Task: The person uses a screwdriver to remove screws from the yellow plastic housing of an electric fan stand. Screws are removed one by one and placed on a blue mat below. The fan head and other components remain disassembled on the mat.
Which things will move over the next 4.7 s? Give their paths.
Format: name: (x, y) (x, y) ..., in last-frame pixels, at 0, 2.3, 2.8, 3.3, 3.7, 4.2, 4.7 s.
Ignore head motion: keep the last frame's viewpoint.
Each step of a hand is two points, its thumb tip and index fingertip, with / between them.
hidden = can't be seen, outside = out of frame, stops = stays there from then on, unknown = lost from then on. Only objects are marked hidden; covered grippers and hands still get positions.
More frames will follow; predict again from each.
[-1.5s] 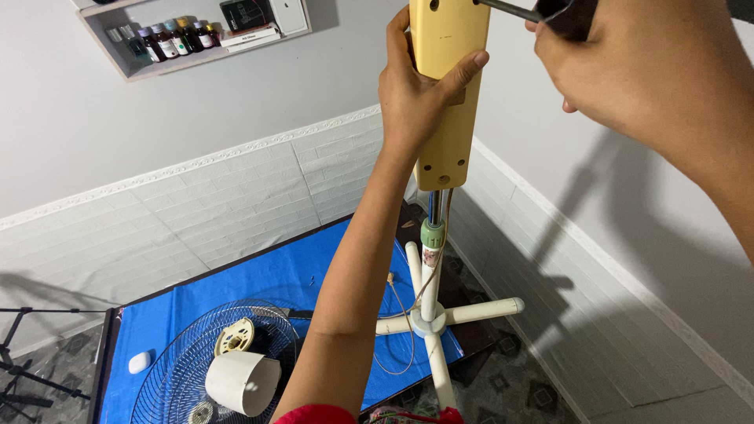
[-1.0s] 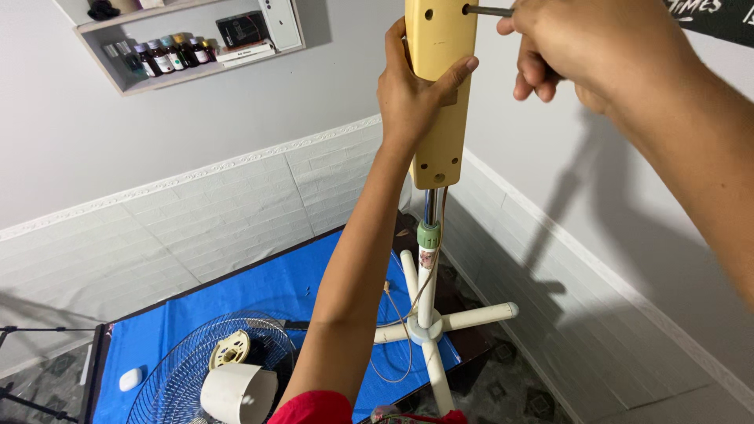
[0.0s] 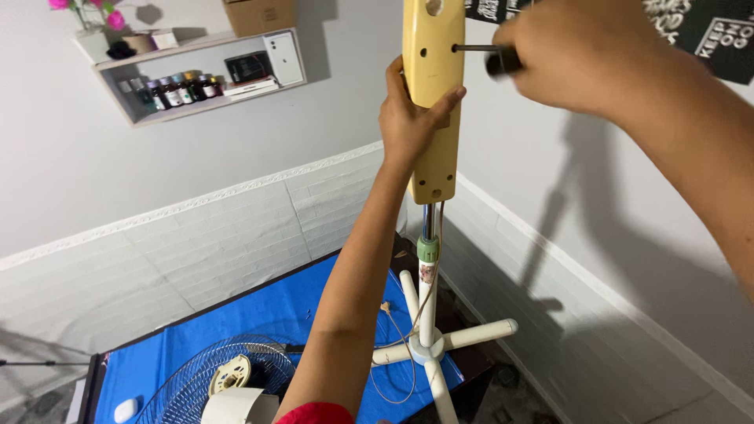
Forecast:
black T-handle screwdriver: (501, 58) hidden (526, 69) (508, 55) (493, 42) (479, 50) (521, 66)
left hand: (464, 91)/(412, 58) (449, 74)/(433, 38) (484, 51)/(475, 46) (475, 49)/(464, 48) (479, 47)/(475, 42) (460, 60)/(463, 40) (452, 55)/(468, 30)

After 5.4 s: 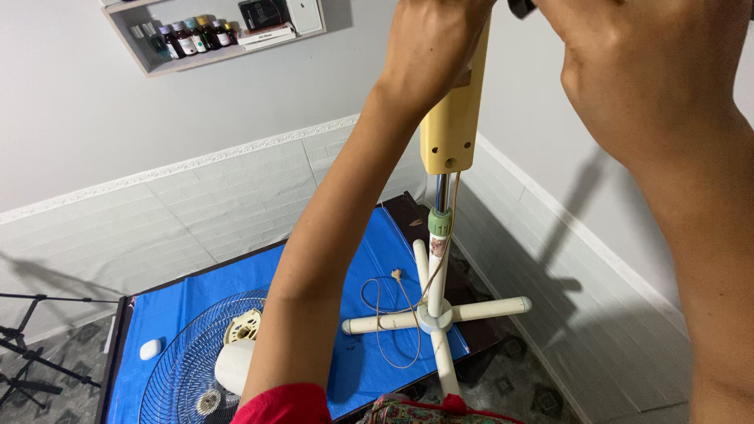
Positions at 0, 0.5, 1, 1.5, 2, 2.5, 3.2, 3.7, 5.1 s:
black T-handle screwdriver: (520, 7) (570, 6) (521, 13) (540, 42) (516, 15) (538, 49) (528, 143) (570, 96) (580, 17)
left hand: (464, 39)/outside (491, 3)/outside (472, 24)/outside (465, 17)/outside (466, 37)/(486, 1) (466, 26)/(475, 3) (487, 66)/(505, 46) (485, 53)/(472, 22) (472, 41)/outside
right hand: (581, 20)/(577, 9) (595, 33)/(597, 23) (603, 20)/(599, 15) (599, 36)/(595, 34) (582, 25)/(576, 27) (576, 24)/(569, 30) (549, 139)/(567, 110) (546, 100)/(551, 83) (555, 39)/(576, 22)

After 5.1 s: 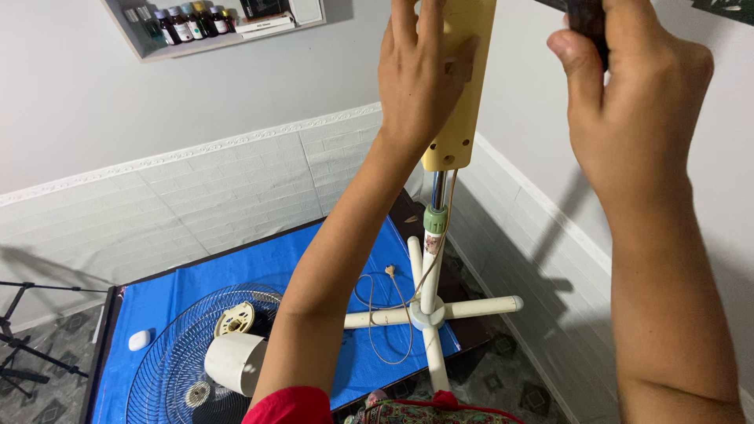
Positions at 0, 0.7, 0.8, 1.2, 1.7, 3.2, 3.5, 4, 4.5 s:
black T-handle screwdriver: (584, 16) (550, 11) (559, 4) outside (544, 32) (523, 30) outside (527, 8) outside
left hand: (472, 37)/outside outside outside (499, 5)/outside outside (485, 0)/outside outside outside outside
right hand: (557, 38)/(579, 21) (572, 45)/(611, 31) (564, 45)/(603, 34) (576, 28)/(587, 19) (574, 43)/(593, 27) (537, 28)/(552, 9) (574, 31)/(591, 18) (596, 2)/outside (589, 12)/outside

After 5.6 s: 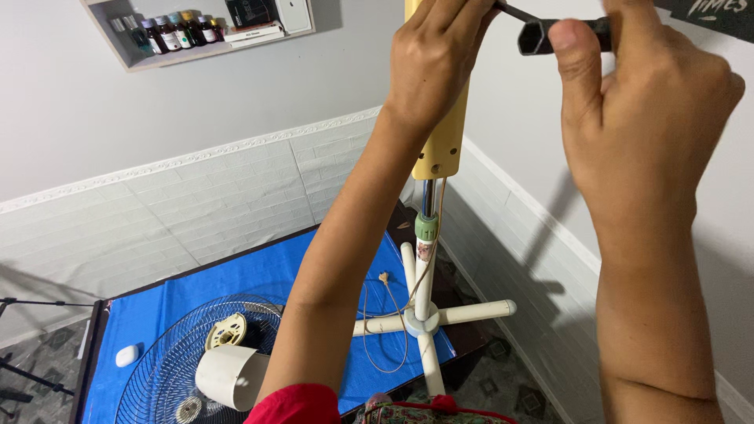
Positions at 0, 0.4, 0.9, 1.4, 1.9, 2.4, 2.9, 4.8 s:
black T-handle screwdriver: (542, 33) (576, 24) outside (550, 19) (504, 5) (546, 3) (545, 57) (610, 34)
left hand: (495, 7)/outside (501, 11)/outside (478, 19)/outside (477, 7)/outside (466, 8)/outside outside (442, 16)/outside unknown
right hand: (556, 44)/(593, 7) (571, 44)/(579, 17) (543, 36)/(488, 35) (548, 40)/outside (569, 7)/outside (529, 31)/outside (575, 34)/(536, 39) (598, 36)/(587, 29)

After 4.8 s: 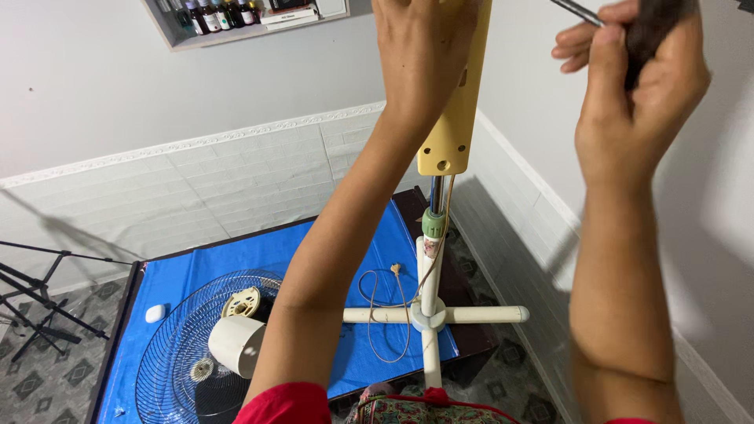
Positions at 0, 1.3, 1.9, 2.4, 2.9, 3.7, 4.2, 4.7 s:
black T-handle screwdriver: (630, 33) (602, 21) (624, 14) (636, 10) (633, 24) (567, 22) (540, 37) (542, 39)
right hand: (617, 35)/(605, 26) (591, 29)/(574, 28) outside/(606, 22) outside (618, 18)/(595, 19) (560, 29)/(561, 25) (599, 52)/outside (589, 19)/outside

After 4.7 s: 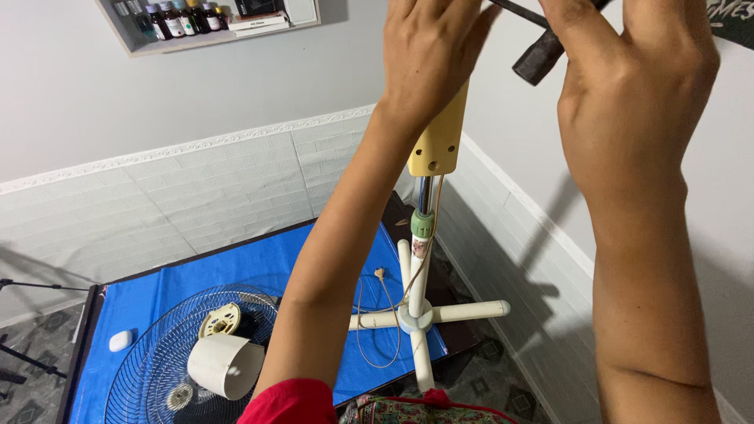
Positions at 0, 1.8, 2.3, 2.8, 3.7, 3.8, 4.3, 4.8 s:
black T-handle screwdriver: (549, 45) (648, 57) (539, 163) (485, 192) (532, 200) (550, 196) (616, 121) (547, 72)
right hand: (592, 27)/outside (625, 82)/(630, 56) (528, 158)/(583, 131) (478, 199)/(501, 172) (524, 198)/(546, 177) (543, 192)/(566, 176) (590, 109)/(621, 90) (535, 82)/(538, 54)

